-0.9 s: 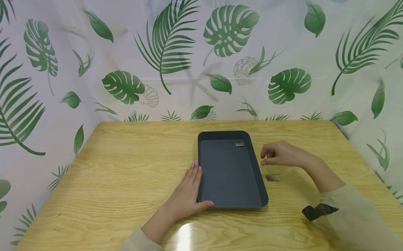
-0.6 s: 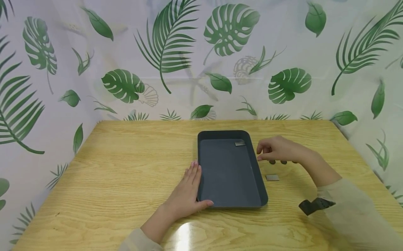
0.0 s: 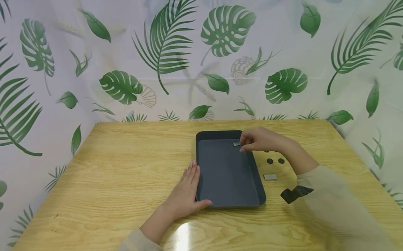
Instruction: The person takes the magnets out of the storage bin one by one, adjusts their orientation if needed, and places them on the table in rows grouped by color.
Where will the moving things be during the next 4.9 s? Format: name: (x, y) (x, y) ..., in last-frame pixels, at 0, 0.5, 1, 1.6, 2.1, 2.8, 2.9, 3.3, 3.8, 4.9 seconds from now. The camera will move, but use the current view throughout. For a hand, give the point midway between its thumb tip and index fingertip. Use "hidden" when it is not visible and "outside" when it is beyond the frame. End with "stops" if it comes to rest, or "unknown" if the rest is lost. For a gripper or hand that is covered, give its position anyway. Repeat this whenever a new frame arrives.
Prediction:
silver rectangular magnet: (237, 144) (237, 144) (237, 144) hidden hidden (225, 154) (224, 155) (223, 157) (222, 155) (220, 154)
right hand: (244, 148) (235, 142) (232, 139) (239, 141) (241, 144) (230, 152) (229, 153) (229, 157) (228, 154) (228, 153)

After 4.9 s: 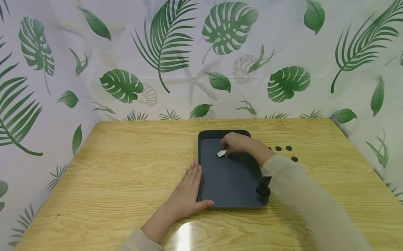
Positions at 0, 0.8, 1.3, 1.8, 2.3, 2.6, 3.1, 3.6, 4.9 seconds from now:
silver rectangular magnet: (222, 153) (219, 151) (217, 152) (220, 156) (227, 157) (237, 159) (253, 162) (273, 165) (306, 174)
right hand: (229, 152) (226, 150) (225, 151) (228, 155) (235, 157) (243, 158) (258, 163) (275, 165) (306, 173)

